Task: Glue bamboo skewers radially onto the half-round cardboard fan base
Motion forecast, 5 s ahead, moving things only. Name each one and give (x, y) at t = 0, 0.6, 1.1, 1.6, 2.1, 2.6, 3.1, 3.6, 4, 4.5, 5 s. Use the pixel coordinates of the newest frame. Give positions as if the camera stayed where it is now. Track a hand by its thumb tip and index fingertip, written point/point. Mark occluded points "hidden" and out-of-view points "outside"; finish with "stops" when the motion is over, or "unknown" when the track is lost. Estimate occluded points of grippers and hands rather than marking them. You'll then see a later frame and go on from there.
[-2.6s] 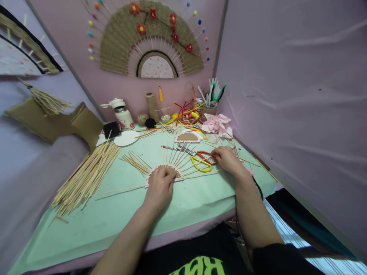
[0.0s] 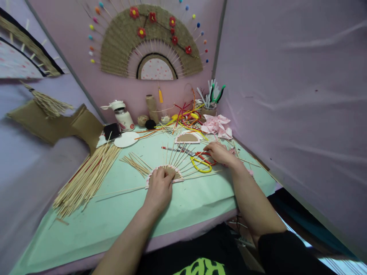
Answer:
right hand: (210, 151)/(203, 151) (211, 150)/(203, 151) (209, 144)/(199, 143) (204, 147)/(194, 139) (204, 148)/(193, 140) (203, 148)/(194, 140) (204, 148)/(195, 141) stops

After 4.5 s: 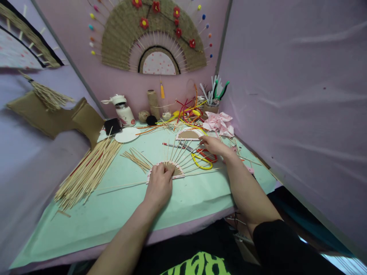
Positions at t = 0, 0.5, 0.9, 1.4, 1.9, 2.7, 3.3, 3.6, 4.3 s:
right hand: (205, 144)/(197, 139) (205, 144)/(197, 140) (205, 144)/(197, 140) (204, 144)/(197, 140) (200, 145)/(196, 142) (200, 145)/(190, 135) (201, 145)/(191, 137) stops

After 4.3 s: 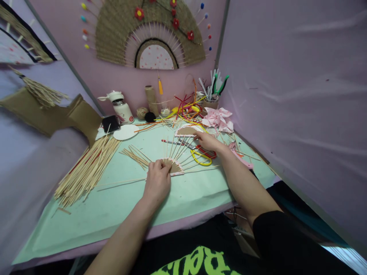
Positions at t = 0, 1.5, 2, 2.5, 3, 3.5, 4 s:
right hand: (200, 140)/(191, 135) (201, 141)/(194, 138) (207, 135)/(200, 129) (204, 137)/(197, 132) (195, 133)/(188, 128) (196, 137)/(188, 130) unknown

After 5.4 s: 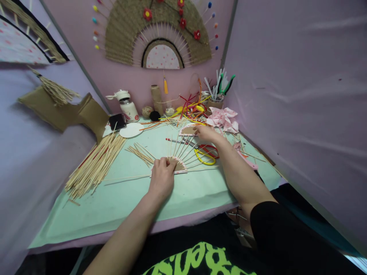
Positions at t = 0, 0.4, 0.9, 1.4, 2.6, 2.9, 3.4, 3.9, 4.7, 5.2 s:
right hand: (198, 134)/(192, 130) (198, 134)/(192, 130) (198, 134)/(192, 130) (198, 133)/(193, 130) (196, 130)/(191, 128) (191, 122)/(186, 120) (197, 131)/(192, 129) (196, 134)/(190, 133) (196, 136)/(191, 134) (196, 137)/(191, 135)

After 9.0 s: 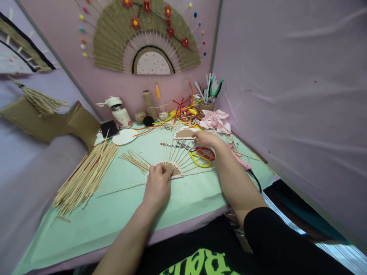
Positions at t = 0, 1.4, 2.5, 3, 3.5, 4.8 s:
right hand: (196, 143)/(191, 140) (206, 138)/(199, 136) (209, 145)/(202, 142) (210, 144)/(202, 141) (210, 143)/(203, 141) (214, 143)/(206, 140)

